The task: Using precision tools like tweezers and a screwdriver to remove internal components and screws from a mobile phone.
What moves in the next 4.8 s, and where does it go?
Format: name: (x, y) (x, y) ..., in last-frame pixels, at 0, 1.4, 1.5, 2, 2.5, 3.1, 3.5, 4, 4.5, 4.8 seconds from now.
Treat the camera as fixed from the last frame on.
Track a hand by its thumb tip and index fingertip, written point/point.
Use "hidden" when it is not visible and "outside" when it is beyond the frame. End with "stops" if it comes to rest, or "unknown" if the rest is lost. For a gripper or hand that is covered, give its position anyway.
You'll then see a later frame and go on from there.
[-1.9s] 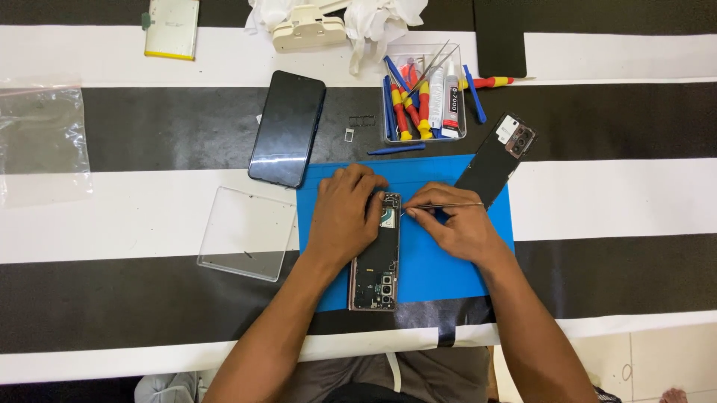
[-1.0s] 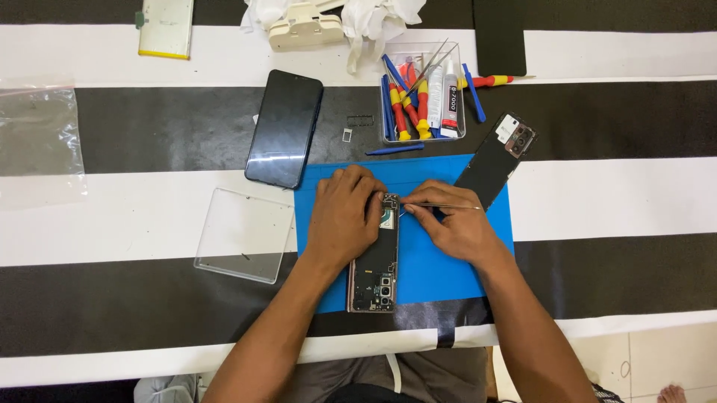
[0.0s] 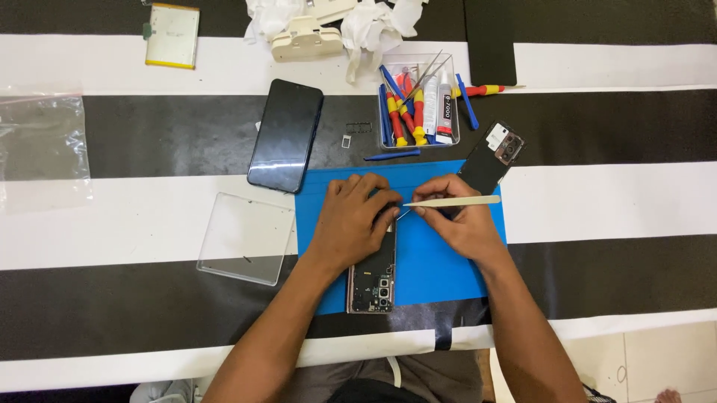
metal tweezers: (453, 201) (447, 214) (447, 214) (444, 212) (446, 206) (450, 204) (452, 204) (443, 208) stops
left hand: (395, 207)/(397, 201) (377, 193)/(385, 190) (378, 194)/(384, 189) (378, 194)/(385, 191) (378, 195)/(385, 190) (393, 209)/(395, 204) (397, 208)/(393, 206) (377, 189)/(378, 185) stops
right hand: (418, 206)/(418, 190) (416, 212)/(412, 204) (415, 213)/(410, 205) (415, 213)/(408, 208) (415, 208)/(409, 208) (419, 208)/(413, 205) (420, 207)/(413, 206) (415, 210)/(409, 203) (412, 212)/(405, 211) (413, 209)/(406, 205)

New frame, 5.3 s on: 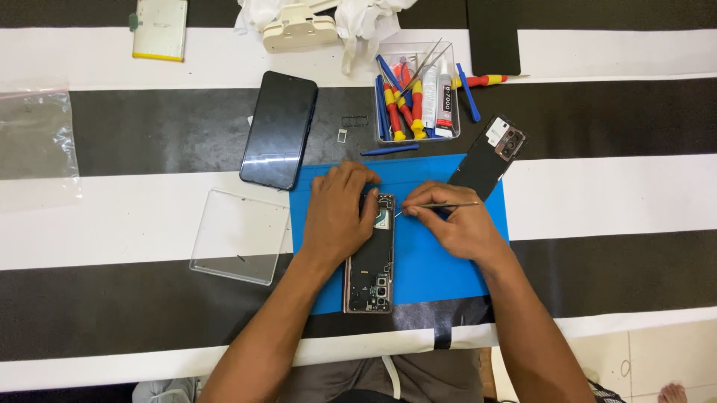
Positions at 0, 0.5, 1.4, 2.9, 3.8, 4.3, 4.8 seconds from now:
right hand: (410, 206)/(404, 209) (410, 205)/(403, 207) (408, 206)/(404, 211) (406, 210)/(400, 215) (405, 213)/(401, 219) (405, 218)/(402, 226) (409, 217)/(403, 219)

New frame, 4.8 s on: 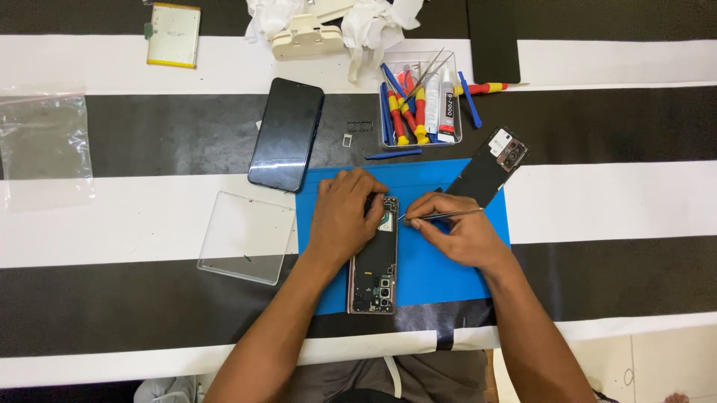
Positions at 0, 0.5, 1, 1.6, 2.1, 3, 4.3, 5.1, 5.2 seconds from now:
left hand: (379, 196)/(383, 194) (379, 196)/(383, 194) (379, 196)/(383, 193) (379, 196)/(383, 193) (379, 195)/(383, 192) (379, 196)/(383, 193) (379, 196)/(383, 193) (400, 210)/(399, 209) (398, 209)/(395, 209)
right hand: (412, 219)/(407, 221) (408, 222)/(403, 222) (410, 218)/(407, 220) (408, 222)/(404, 222) (407, 218)/(405, 220) (408, 218)/(404, 217) (403, 219)/(406, 219) (415, 216)/(414, 202) (418, 214)/(419, 202)

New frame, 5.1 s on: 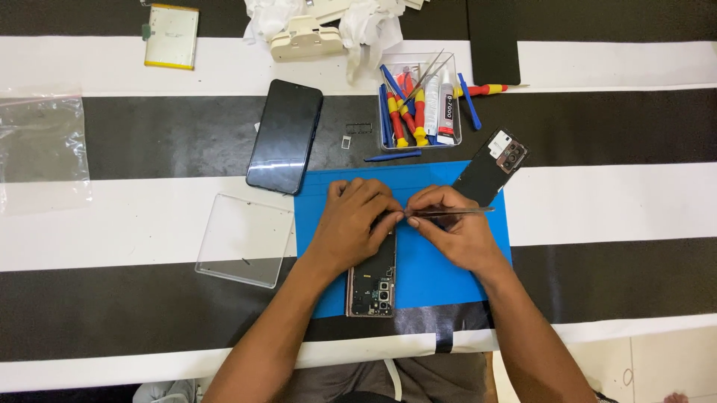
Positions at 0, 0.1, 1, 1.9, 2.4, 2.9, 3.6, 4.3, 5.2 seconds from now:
metal tweezers: (450, 210) (452, 209) (468, 195) (452, 208) (440, 210) (445, 207) (442, 209) (442, 211) (480, 193)
left hand: (399, 213)/(398, 212) (397, 212)/(394, 212) (379, 187)/(380, 201) (379, 188)/(386, 181) (382, 199)/(389, 196) (382, 200)/(387, 197) (383, 200)/(388, 200) (381, 200)/(388, 200) (405, 201)/(412, 205)
right hand: (414, 218)/(413, 205) (416, 217)/(417, 205) (428, 196)/(435, 185) (415, 213)/(415, 210) (411, 212)/(406, 207) (413, 210)/(409, 207) (409, 212)/(405, 209) (407, 215)/(406, 212) (442, 190)/(444, 184)

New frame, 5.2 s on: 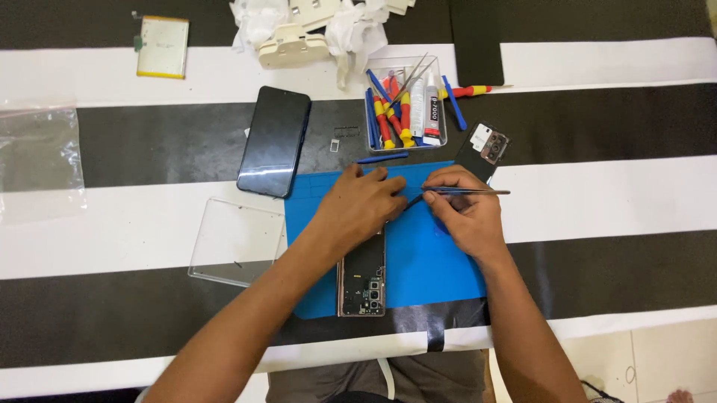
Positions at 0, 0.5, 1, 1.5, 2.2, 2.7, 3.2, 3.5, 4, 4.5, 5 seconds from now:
metal tweezers: (465, 191) (432, 209) (426, 207) (458, 190) (428, 206) (426, 210) (432, 200) (479, 171) (445, 189) (446, 185) (439, 196)
left hand: (394, 201)/(401, 205) (370, 206)/(363, 192) (363, 193)/(366, 189) (378, 213)/(378, 195) (375, 205)/(371, 203) (376, 204)/(371, 202) (375, 205)/(372, 201) (363, 192)/(361, 189) (381, 246)/(385, 249) outside/(454, 367) (402, 288)/(363, 243)
right hand: (428, 189)/(430, 183) (398, 212)/(394, 205) (397, 208)/(392, 207) (423, 201)/(430, 180) (404, 209)/(393, 206) (399, 212)/(391, 211) (406, 209)/(404, 203) (445, 181)/(454, 167) (424, 190)/(421, 180) (431, 187)/(425, 179) (424, 193)/(418, 183)

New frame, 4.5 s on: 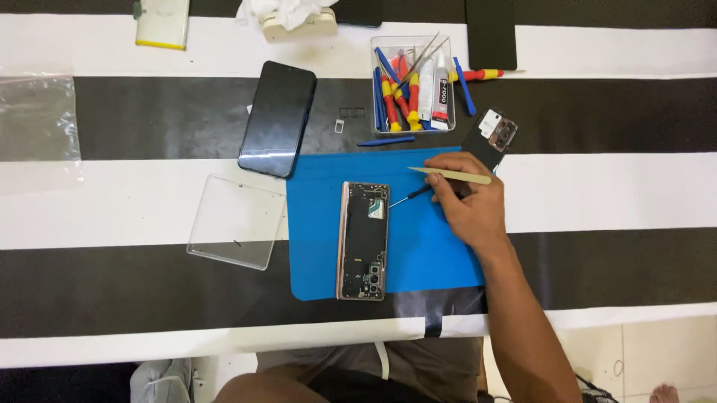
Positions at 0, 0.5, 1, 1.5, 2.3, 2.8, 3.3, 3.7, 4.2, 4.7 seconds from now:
metal tweezers: (450, 175) (443, 185) (462, 177) (469, 186) (441, 181) (462, 193) (443, 192) (449, 203) (452, 184) (458, 184)
opened phone with exposed internals: (363, 241) (363, 241) (352, 244) (348, 207) (359, 220) stops
small black screwdriver: (411, 196) (411, 196) (411, 196) (411, 196) (431, 185) (412, 149) stops
left hand: outside/(461, 354) (403, 276)/(364, 231) (348, 276)/(356, 203) (334, 234)/(375, 173) (346, 247)/(387, 191) (393, 245)/(401, 198) stops
right hand: (435, 176)/(430, 168) (428, 183)/(422, 172) (446, 177)/(442, 170) (448, 196)/(443, 196) (438, 193)/(441, 185) (452, 190)/(436, 186) (429, 193)/(431, 198) (421, 198)/(423, 208) (431, 186)/(427, 190) (435, 191)/(432, 184)

